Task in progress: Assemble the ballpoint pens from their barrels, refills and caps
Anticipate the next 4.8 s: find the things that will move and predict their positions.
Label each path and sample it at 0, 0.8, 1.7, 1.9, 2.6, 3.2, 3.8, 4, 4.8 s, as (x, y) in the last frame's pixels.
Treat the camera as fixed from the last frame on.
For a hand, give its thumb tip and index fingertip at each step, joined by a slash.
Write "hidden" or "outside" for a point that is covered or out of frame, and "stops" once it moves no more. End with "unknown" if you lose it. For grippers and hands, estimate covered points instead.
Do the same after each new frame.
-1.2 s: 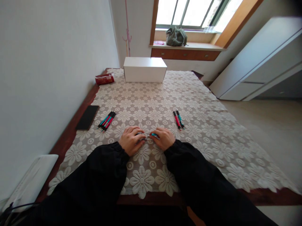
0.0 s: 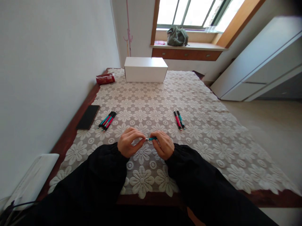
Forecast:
teal pen barrel: (153, 139) (151, 142) (159, 134) (160, 132) (159, 131) hidden hidden hidden hidden
left hand: (145, 140)/(145, 139) (147, 143)/(146, 141) (142, 136)/(144, 136) (141, 136)/(144, 136) (138, 137)/(141, 133) (139, 136)/(140, 136) (140, 138)/(142, 137) (141, 138)/(143, 137) (143, 139)/(146, 137)
right hand: (153, 141)/(149, 140) (149, 143)/(146, 141) (161, 132)/(159, 128) (162, 130)/(161, 126) (158, 133)/(156, 132) (155, 136)/(155, 137) (154, 136)/(154, 138) (153, 136)/(154, 138) (151, 138)/(153, 138)

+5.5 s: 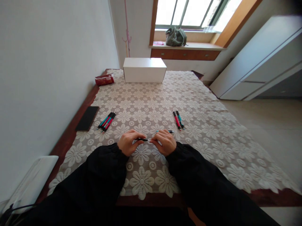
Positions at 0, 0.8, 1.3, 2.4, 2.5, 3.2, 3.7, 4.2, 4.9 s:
teal pen barrel: (166, 131) (161, 131) (158, 135) (155, 138) (154, 139) (152, 141) stops
right hand: (150, 140)/(154, 143) (159, 132)/(156, 130) (156, 135)/(155, 136) (154, 138)/(152, 138) (152, 140)/(151, 140) (149, 142)/(148, 141) stops

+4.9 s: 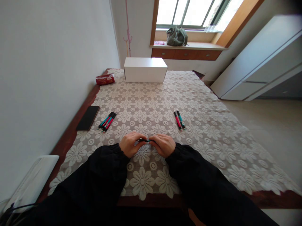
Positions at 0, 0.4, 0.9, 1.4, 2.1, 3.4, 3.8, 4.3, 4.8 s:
teal pen barrel: (151, 141) (152, 142) (150, 141) (152, 141) (152, 141) (152, 137) (151, 139) (152, 136) (152, 134)
left hand: (145, 143)/(146, 141) (146, 143)/(146, 142) (146, 143)/(146, 142) (146, 143)/(145, 142) (146, 142)/(145, 141) (143, 137)/(142, 139) (143, 139)/(143, 139) (143, 137)/(142, 136) (141, 136)/(141, 135)
right hand: (150, 142)/(149, 142) (150, 143)/(150, 142) (150, 143)/(149, 143) (149, 143)/(150, 141) (149, 143)/(149, 141) (152, 139)/(152, 138) (153, 139)/(152, 140) (154, 136)/(154, 135) (158, 132)/(157, 133)

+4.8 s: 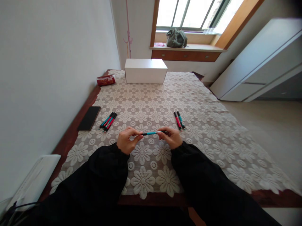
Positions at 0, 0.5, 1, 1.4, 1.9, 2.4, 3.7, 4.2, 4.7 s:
teal pen barrel: (152, 133) (152, 132) (157, 130) (177, 123) (177, 122) stops
black grip tip of teal pen: (145, 134) (144, 134) (150, 126) (175, 116) stops
red pen barrel: (109, 125) (109, 125) (109, 125) (109, 125) hidden hidden (115, 123) stops
left hand: (142, 136)/(142, 135) (143, 137)/(142, 136) (140, 132)/(138, 127) (134, 128)/(134, 127) (119, 120)/(118, 119) (117, 123)/(117, 119) (117, 123)/(121, 120) (118, 123)/(116, 120) (119, 121)/(117, 123)
right hand: (158, 132)/(157, 133) (161, 131)/(157, 121) (161, 132)/(162, 133) (176, 125)/(178, 128) (178, 123)/(179, 124) (177, 122)/(178, 122) (164, 129)/(161, 130) unknown

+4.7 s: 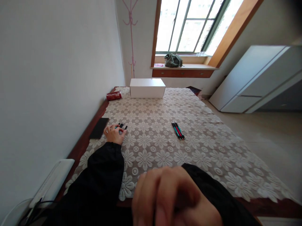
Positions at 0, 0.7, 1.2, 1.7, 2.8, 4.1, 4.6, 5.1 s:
red pen barrel: (121, 130) (152, 138) (151, 143) (150, 144) (152, 140) stops
black grip tip of red pen: hidden (146, 135) (144, 143) (144, 144) (143, 141) stops
left hand: (125, 130)/(123, 132) (144, 139)/(141, 131) (145, 145)/(146, 145) (145, 143)/(143, 149) (143, 140)/(143, 144) (143, 140)/(143, 143) (142, 140)/(143, 140) (142, 140)/(145, 139)

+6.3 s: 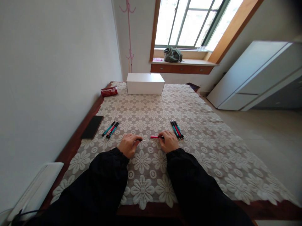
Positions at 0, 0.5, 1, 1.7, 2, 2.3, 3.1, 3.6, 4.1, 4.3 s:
black grip tip of red pen: (140, 139) (142, 144) (141, 142) (139, 140) (137, 142) (136, 146) stops
left hand: (138, 141)/(142, 140) (142, 146)/(145, 144) (140, 144)/(144, 143) (137, 143)/(141, 140) (139, 144)/(141, 142) (142, 145)/(141, 145) (140, 142)/(140, 143) (143, 148)/(146, 147) (137, 151)/(145, 146) (136, 149)/(142, 145)
right hand: (160, 138)/(159, 138) (149, 146)/(148, 146) (153, 143)/(149, 144) (154, 142)/(152, 143) (154, 143)/(151, 144) (153, 144)/(150, 145) (152, 144)/(151, 143) (155, 141)/(154, 142) stops

